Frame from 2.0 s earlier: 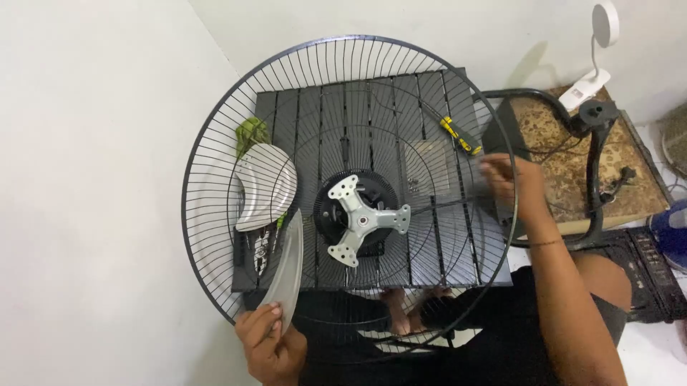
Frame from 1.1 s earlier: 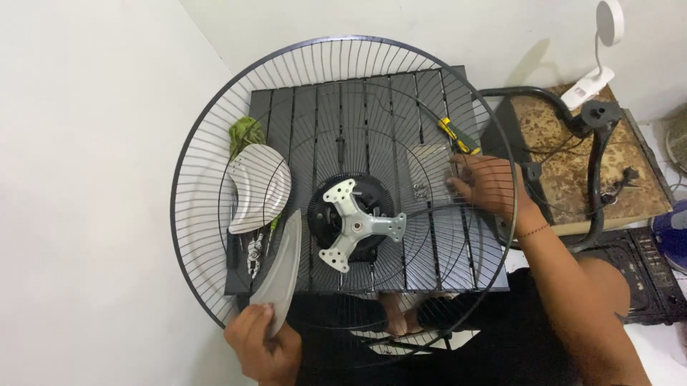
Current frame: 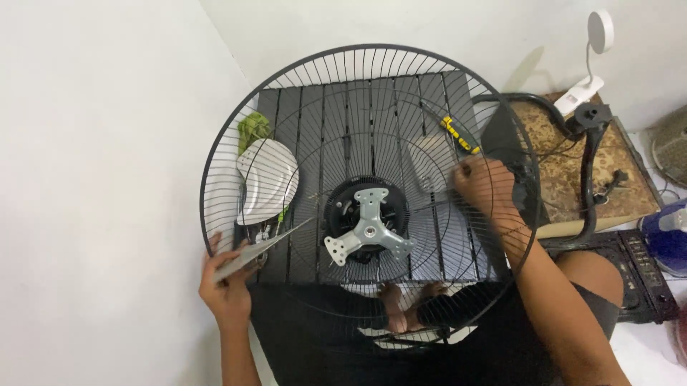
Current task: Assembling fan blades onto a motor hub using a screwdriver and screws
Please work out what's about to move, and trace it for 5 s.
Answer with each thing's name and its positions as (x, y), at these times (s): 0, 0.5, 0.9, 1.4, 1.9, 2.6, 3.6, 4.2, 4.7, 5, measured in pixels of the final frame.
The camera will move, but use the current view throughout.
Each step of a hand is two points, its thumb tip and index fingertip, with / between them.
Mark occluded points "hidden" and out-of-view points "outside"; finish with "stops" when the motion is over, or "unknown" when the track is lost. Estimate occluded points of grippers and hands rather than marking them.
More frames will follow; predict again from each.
silver fan blade: (258, 251) (241, 237) (219, 233) (219, 234) (229, 236) (235, 235) (252, 253) (253, 247) (341, 241) (365, 241)
clear plastic bag of screws: (433, 163) (426, 145) (400, 111) (411, 115) (468, 207) (458, 211) stops
black wire fan guard with motor: (367, 198) (360, 193) (339, 180) (333, 176) stops
three-armed metal hub: (369, 231) (362, 225) (340, 203) (334, 197) (335, 194) (333, 194) (334, 195) (336, 193) (325, 181) (335, 193)
left hand: (240, 260)/(240, 257) (223, 266)/(230, 269) (214, 260)/(226, 261) (216, 262)/(234, 272) (222, 267)/(231, 271) (226, 270)/(226, 263) (242, 292)/(244, 289) (241, 287)/(237, 289) (280, 248)/(279, 232) (316, 230)/(318, 228)
right hand: (459, 168)/(463, 168) (453, 149)/(459, 151) (428, 115)/(441, 126) (441, 112)/(451, 129) (495, 215)/(499, 220) (497, 212)/(504, 203) (472, 204)/(477, 182) (355, 339)/(319, 326) (364, 332)/(329, 328) (368, 325)/(339, 321)

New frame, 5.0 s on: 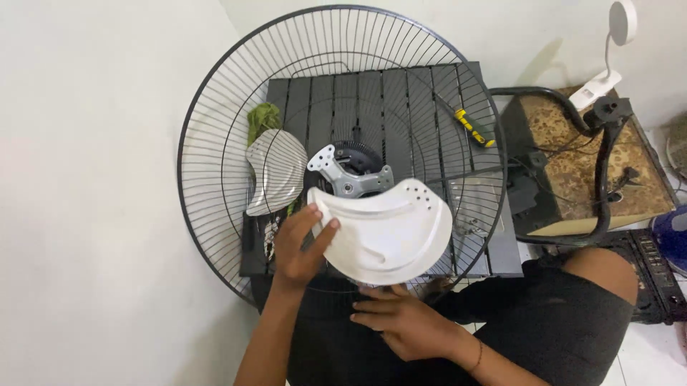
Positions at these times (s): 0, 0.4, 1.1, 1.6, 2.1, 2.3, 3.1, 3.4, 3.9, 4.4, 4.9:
silver fan blade: (382, 236) (389, 239) (373, 270) (367, 264) (371, 265) (372, 267) (371, 260) (371, 261) (379, 260) stops
left hand: (332, 223)/(334, 221) (342, 239)/(346, 230) (350, 227)/(348, 207) (354, 223)/(353, 208) (358, 228)/(357, 212) (361, 231)/(359, 215) (358, 223)/(359, 215) stops
right hand: (382, 322)/(352, 317) (428, 251)/(436, 215) (395, 247)/(395, 238) (391, 242)/(394, 235) (394, 244)/(396, 236) (395, 248)/(396, 239) (393, 239)/(395, 232) (393, 238)/(394, 233) (537, 208)/(537, 206) (510, 218)/(504, 211) (505, 226)/(507, 227)

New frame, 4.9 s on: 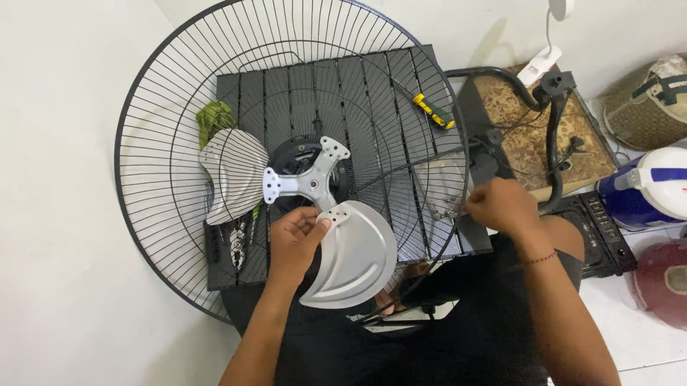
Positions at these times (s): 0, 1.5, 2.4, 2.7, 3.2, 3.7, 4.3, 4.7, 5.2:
small metal screw: hidden (466, 197) (322, 218) (321, 217) (333, 223) (340, 213) (313, 220) stops
right hand: (470, 206)/(472, 206) (471, 194)/(475, 200) (331, 218)/(323, 216) (331, 220)/(325, 221) (334, 229)/(332, 223) (342, 216)/(343, 205) (329, 219)/(317, 222) stops

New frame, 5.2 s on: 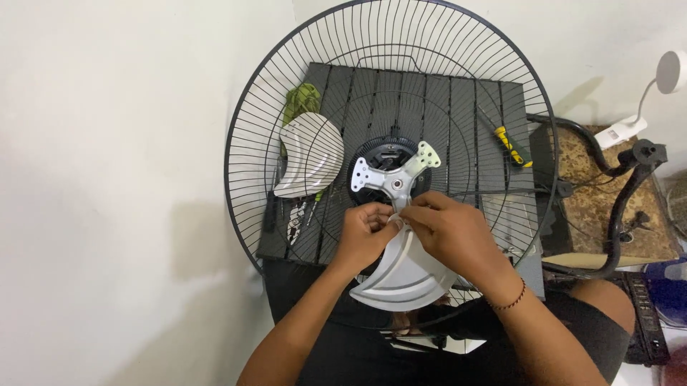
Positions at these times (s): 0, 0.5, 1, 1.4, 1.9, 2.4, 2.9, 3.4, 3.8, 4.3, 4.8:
silver fan blade: (406, 268) (406, 270) (406, 268) (405, 270) (408, 268) (419, 263) (423, 260) (410, 263) (410, 262) (415, 265) (415, 264)
yellow and green screwdriver: (508, 142) (508, 142) (508, 142) (508, 142) (508, 142) (508, 142) (594, 142) (542, 289) (458, 278) (457, 274) (465, 273)
left hand: (397, 221)/(400, 214) (399, 221)/(402, 214) (400, 220)/(402, 214) (398, 221)/(400, 213) (401, 220)/(401, 214) (403, 221)/(401, 215) (405, 222)/(403, 217) (398, 225)/(400, 228) (398, 225)/(400, 225) (404, 223)/(406, 225) (405, 224)/(408, 223)
right hand: (410, 217)/(401, 217) (409, 220)/(403, 217) (409, 221)/(402, 216) (410, 221)/(402, 217) (409, 217)/(409, 213) (544, 141)/(553, 140) (584, 156)/(601, 149) (564, 331)/(584, 291) (454, 290)/(472, 272) (448, 292)/(464, 270) (452, 291)/(470, 268)

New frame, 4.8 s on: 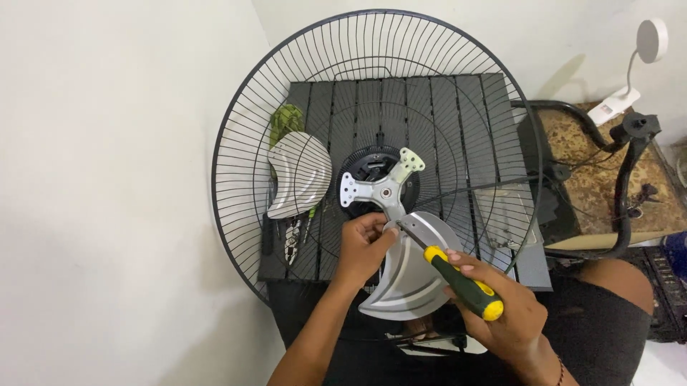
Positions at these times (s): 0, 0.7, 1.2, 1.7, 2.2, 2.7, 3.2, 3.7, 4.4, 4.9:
silver fan blade: (411, 268) (400, 274) (406, 270) (415, 269) (417, 265) (421, 259) (422, 259) (421, 254) (420, 262) (414, 273)
yellow and green screwdriver: (453, 273) (430, 260) (414, 269) (412, 269) (408, 265) (406, 264) (404, 264) (404, 265) (411, 265) (410, 258)
right hand: (448, 292)/(461, 267) (417, 298)/(415, 269) (400, 297)/(390, 280) (402, 303)/(385, 281) (410, 303)/(380, 283) (393, 306)/(370, 290) (396, 307)/(373, 289) (410, 308)/(373, 300) (403, 298)/(380, 279) (420, 288)/(392, 275)

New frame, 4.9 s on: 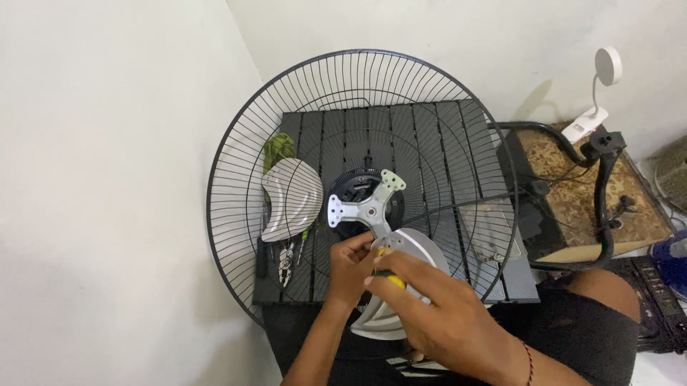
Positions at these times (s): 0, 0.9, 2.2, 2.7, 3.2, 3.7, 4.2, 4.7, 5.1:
silver fan blade: (401, 285) (401, 284) (411, 283) (411, 281) (414, 278) (402, 284) stops
yellow and green screwdriver: (386, 266) (617, 151) (462, 172) stops
small metal screw: hidden hidden hidden (513, 240) (542, 232) (403, 238) (398, 235) stops
left hand: (383, 244)/(386, 233) (381, 246)/(382, 239) (392, 250)/(391, 232) (391, 248)/(393, 235) (393, 247)/(396, 232) (399, 245)/(399, 229) stops
right hand: (399, 294)/(372, 283) (640, 184)/(653, 167) (503, 249)/(503, 248) (515, 242)/(516, 237) (539, 237)/(541, 232) (409, 241)/(406, 235) (406, 240)/(401, 237) (405, 237)/(401, 234) (406, 238)/(402, 232)

